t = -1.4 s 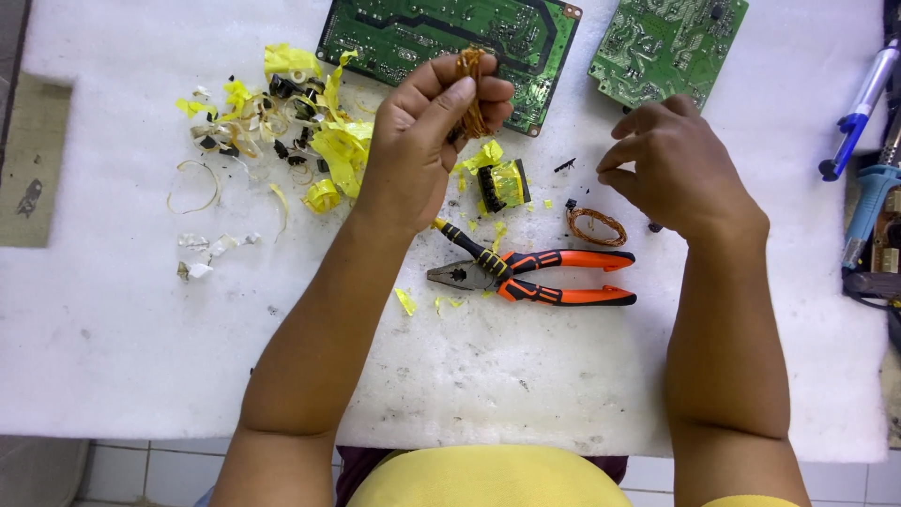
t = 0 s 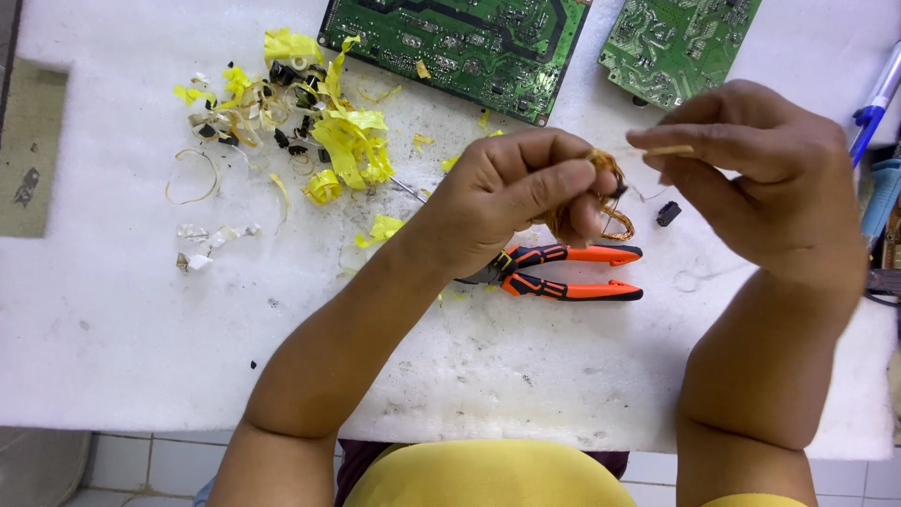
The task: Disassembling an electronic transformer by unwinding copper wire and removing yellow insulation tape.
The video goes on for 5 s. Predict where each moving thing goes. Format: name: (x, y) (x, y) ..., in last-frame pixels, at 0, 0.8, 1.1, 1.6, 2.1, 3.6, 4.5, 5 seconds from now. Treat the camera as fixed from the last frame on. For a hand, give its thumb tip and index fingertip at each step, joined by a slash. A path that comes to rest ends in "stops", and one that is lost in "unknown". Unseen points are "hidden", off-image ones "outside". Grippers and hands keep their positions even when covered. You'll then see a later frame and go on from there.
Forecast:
large copper wire coil: (597, 190) (578, 163) (545, 148) (535, 135) (525, 98) (542, 118) (547, 172) (550, 168)
thin loose copper wire strand: (659, 158) (637, 171) (665, 174) (717, 178) (717, 178) (717, 178) (717, 178) hidden
left hand: (578, 173)/(605, 183) (578, 159)/(587, 169) (540, 129)/(565, 144) (516, 104)/(549, 111) (539, 115)/(542, 70) (549, 138)/(556, 125) (561, 202)/(560, 179) (553, 140)/(559, 134)
right hand: (653, 161)/(639, 141) (647, 133)/(630, 127) (606, 118)/(584, 111) (561, 137)/(557, 150) (532, 182)/(521, 183) (567, 177)/(550, 167) (557, 181)/(550, 140) (576, 155)/(563, 125)

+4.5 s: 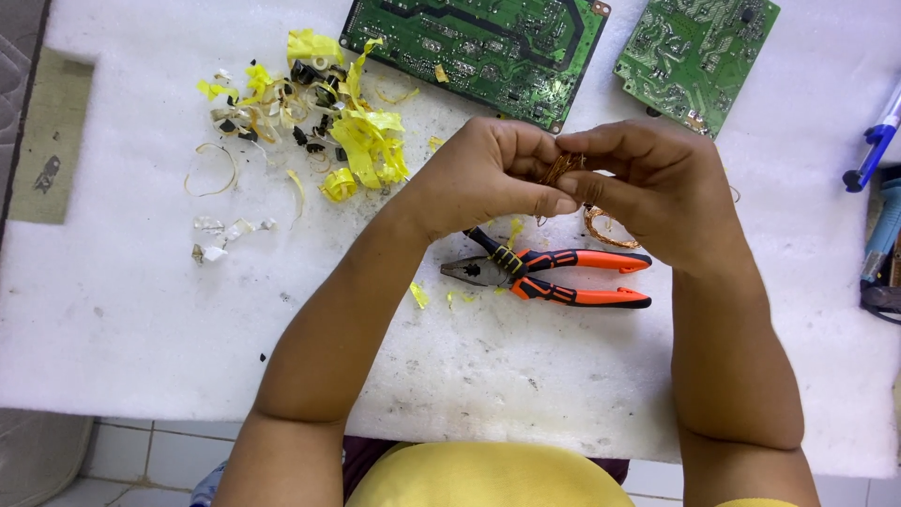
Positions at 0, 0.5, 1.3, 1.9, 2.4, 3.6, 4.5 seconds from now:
large copper wire coil: (560, 177) (564, 173) (579, 172) (564, 144) (571, 139) (562, 125) (587, 151)
thin loose copper wire strand: (735, 193) hidden hidden (676, 166) hidden hidden hidden
left hand: (574, 207)/(573, 184) (568, 146)/(573, 140) (578, 159)/(584, 134) (556, 130)/(571, 106) (565, 133)/(566, 116) (554, 127)/(557, 123) (577, 142)/(577, 134)
right hand: (571, 186)/(564, 146) (589, 162)/(578, 132) (606, 144)/(607, 128) (693, 167)/(686, 164) (596, 181)/(592, 182) (596, 171)/(593, 166) (580, 169)/(575, 147)

